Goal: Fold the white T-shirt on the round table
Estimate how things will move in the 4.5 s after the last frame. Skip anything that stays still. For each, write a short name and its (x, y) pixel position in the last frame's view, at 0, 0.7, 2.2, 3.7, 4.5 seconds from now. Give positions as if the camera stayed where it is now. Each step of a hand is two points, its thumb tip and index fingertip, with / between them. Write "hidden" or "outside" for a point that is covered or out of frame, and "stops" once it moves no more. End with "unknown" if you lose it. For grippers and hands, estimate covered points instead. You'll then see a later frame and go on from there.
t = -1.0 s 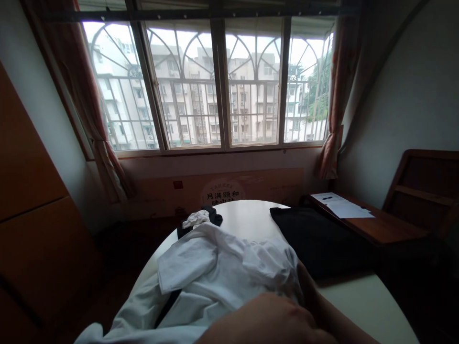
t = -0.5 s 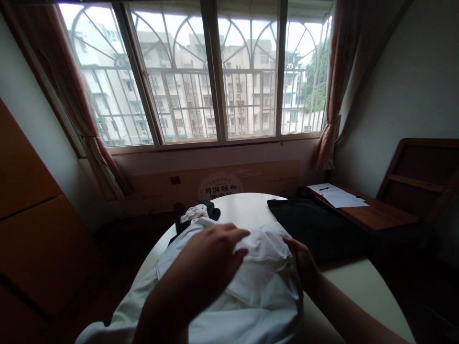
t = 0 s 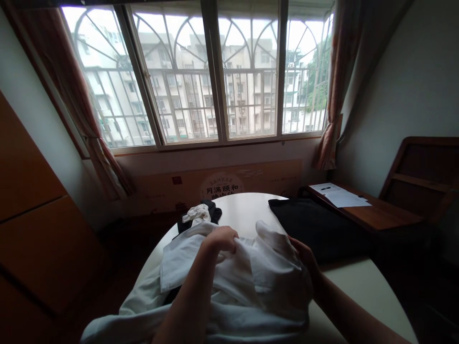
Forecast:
white T-shirt: (233, 285) (230, 287) (235, 287) (233, 289) (243, 286)
left hand: (230, 253)/(238, 244) (240, 249)/(241, 240) (222, 220)/(227, 223) (223, 224)/(228, 226) (231, 221)/(233, 226)
right hand: (283, 239)/(282, 246) (268, 289)/(257, 252) (271, 262)/(265, 239) (283, 265)/(266, 256) (310, 233)/(298, 219)

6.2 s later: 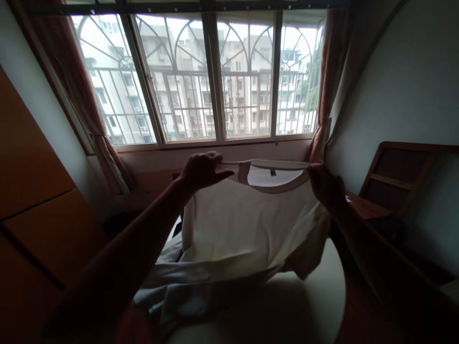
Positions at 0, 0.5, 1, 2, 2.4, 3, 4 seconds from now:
white T-shirt: (244, 239) (257, 241) (272, 243) (246, 228) (245, 232) (243, 232) (247, 263)

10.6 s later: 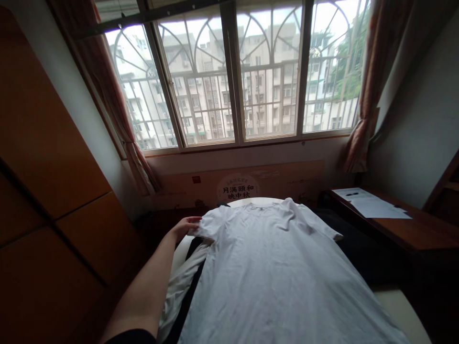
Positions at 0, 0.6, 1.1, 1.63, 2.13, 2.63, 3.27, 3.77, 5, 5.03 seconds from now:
white T-shirt: (265, 272) (269, 271) (268, 268) (272, 260) (269, 260) (269, 263) (267, 262) (267, 264) (269, 260) (269, 260)
left hand: (199, 228)/(202, 220) (200, 225)/(199, 222) (246, 216)/(243, 208) (274, 240)/(266, 229) (273, 239)/(266, 229) unknown

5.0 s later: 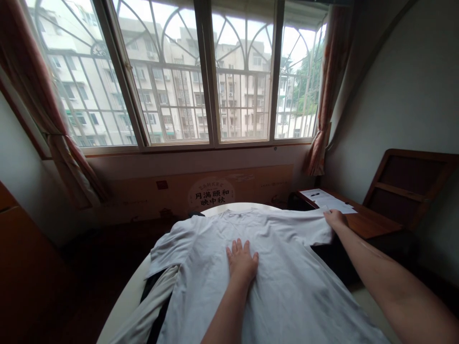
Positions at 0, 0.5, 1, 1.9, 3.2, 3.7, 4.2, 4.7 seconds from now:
right hand: (324, 212)/(324, 214) (319, 221)/(326, 216) unknown

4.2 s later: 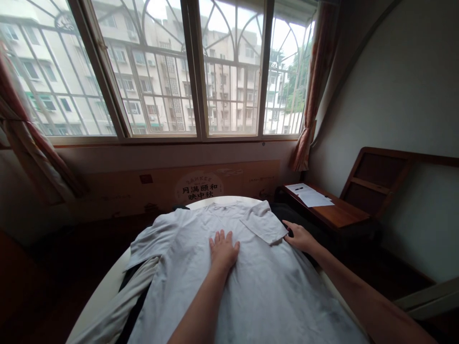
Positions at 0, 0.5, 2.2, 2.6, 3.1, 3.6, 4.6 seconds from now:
white T-shirt: (235, 272) (236, 272) (226, 268) stops
left hand: (237, 243)/(230, 233) (236, 243)/(229, 233) (273, 244)/(274, 246) (271, 246)/(271, 243) (272, 246)/(272, 247) (267, 246)/(271, 246) (276, 246)/(269, 233)
right hand: (285, 237)/(281, 221) (287, 227)/(281, 218) (264, 203)/(265, 203) (262, 202)/(263, 201) (246, 215)/(243, 214) unknown

